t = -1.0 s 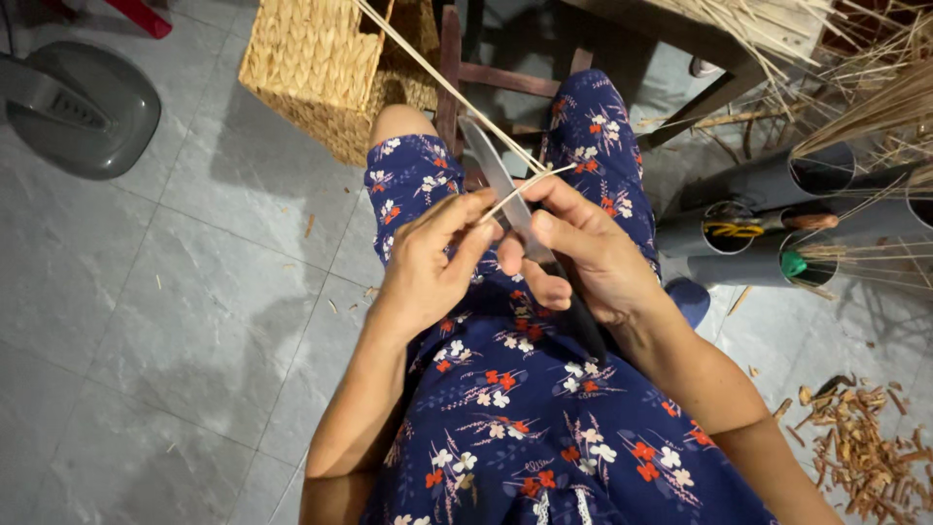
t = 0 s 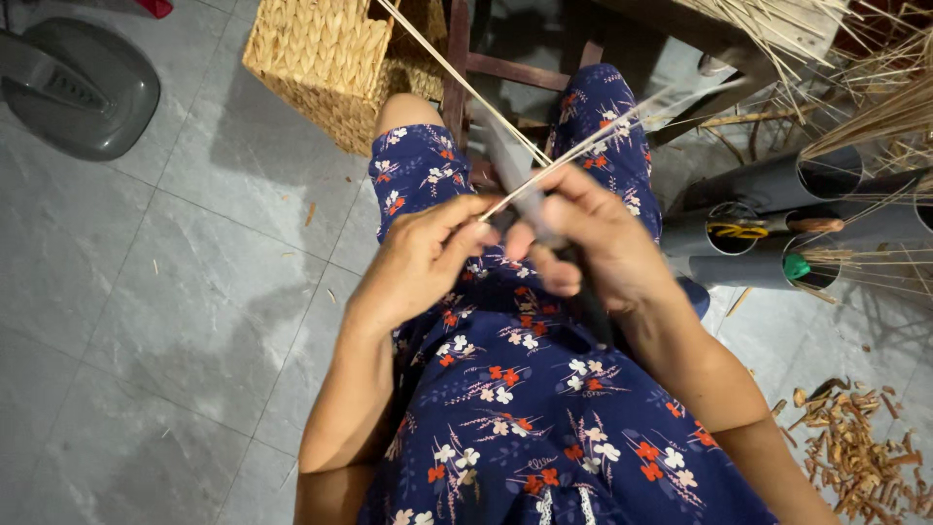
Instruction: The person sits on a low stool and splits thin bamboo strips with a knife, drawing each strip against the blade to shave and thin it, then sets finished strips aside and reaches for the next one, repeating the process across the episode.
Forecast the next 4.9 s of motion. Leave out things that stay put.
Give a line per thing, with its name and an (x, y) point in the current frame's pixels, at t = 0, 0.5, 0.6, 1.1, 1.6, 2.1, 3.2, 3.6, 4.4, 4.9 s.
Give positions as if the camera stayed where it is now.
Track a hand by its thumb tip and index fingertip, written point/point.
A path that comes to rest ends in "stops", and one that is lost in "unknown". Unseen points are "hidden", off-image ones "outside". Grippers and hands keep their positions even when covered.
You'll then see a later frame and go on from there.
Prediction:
knife with black handle: (539, 219) (543, 217) (557, 209) (555, 215) (549, 219) (531, 228) (526, 240) (535, 229) (547, 220) (526, 204)
long bamboo strip: (547, 172) (543, 170) (542, 167) (555, 159) (586, 135) (596, 124) (600, 114) (601, 110) (603, 109) (582, 96)
thin bamboo shaving: (656, 114) (630, 131) (658, 122) (656, 124) (672, 111) (682, 105) (665, 120) (658, 124) (665, 194) (711, 210)
left hand: (481, 219)/(493, 212) (478, 215)/(490, 213) (471, 212)/(486, 216) (478, 211)/(489, 215) (480, 212)/(493, 215) (482, 213)/(492, 217) (487, 214)/(497, 215) (481, 214)/(490, 215) (489, 212)/(497, 207) (484, 202)/(494, 193)
right hand: (552, 197)/(529, 192) (551, 195)/(529, 188) (561, 189)/(539, 181) (561, 192)/(535, 185) (553, 193)/(532, 187) (538, 201)/(517, 198) (531, 203)/(509, 204) (539, 196)/(519, 199) (559, 185)/(534, 188) (539, 192)/(521, 188)

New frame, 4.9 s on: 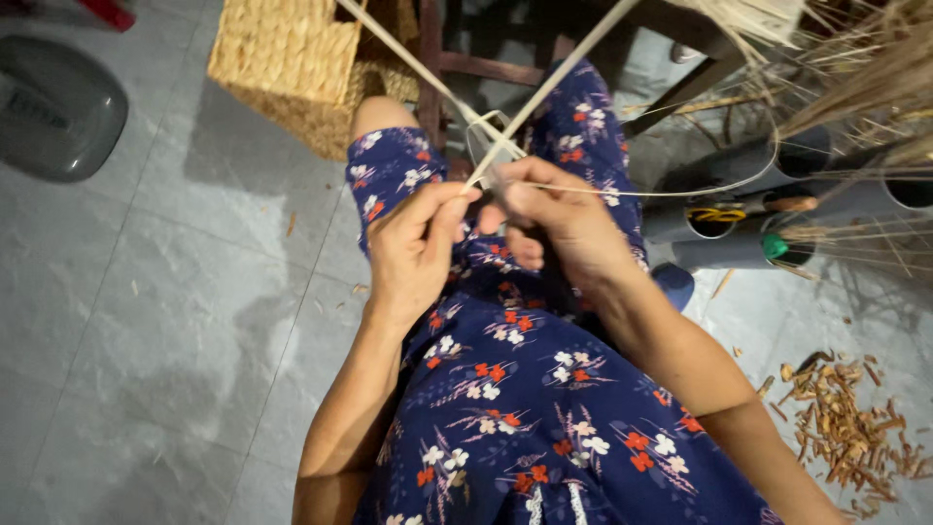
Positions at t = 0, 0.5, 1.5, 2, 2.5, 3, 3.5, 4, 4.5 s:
knife with black handle: (503, 197) (489, 193) (475, 121) (461, 102) (470, 130) (501, 139) (606, 70) (784, 111) outside
long bamboo strip: (551, 85) (450, 36) outside outside outside outside (576, 2) (540, 8) outside
thin bamboo shaving: (685, 193) (710, 205) (684, 166) (653, 48) (554, 14) outside (678, 45) (700, 104) outside
left hand: (460, 198)/(470, 188) (417, 177)/(427, 167) (459, 141)/(459, 124) (436, 98)/(438, 84) (461, 132)/(466, 126) (407, 133)/(403, 124) (472, 172)/(468, 161) (440, 195)/(437, 188) (404, 169)/(401, 161)
right hand: (515, 184)/(497, 182) (497, 185)/(474, 184) (485, 130)/(469, 119) (463, 101)/(460, 107) (430, 171)/(432, 195) (506, 160)/(499, 155) (574, 74)/(562, 70) (747, 83)/(745, 68) outside

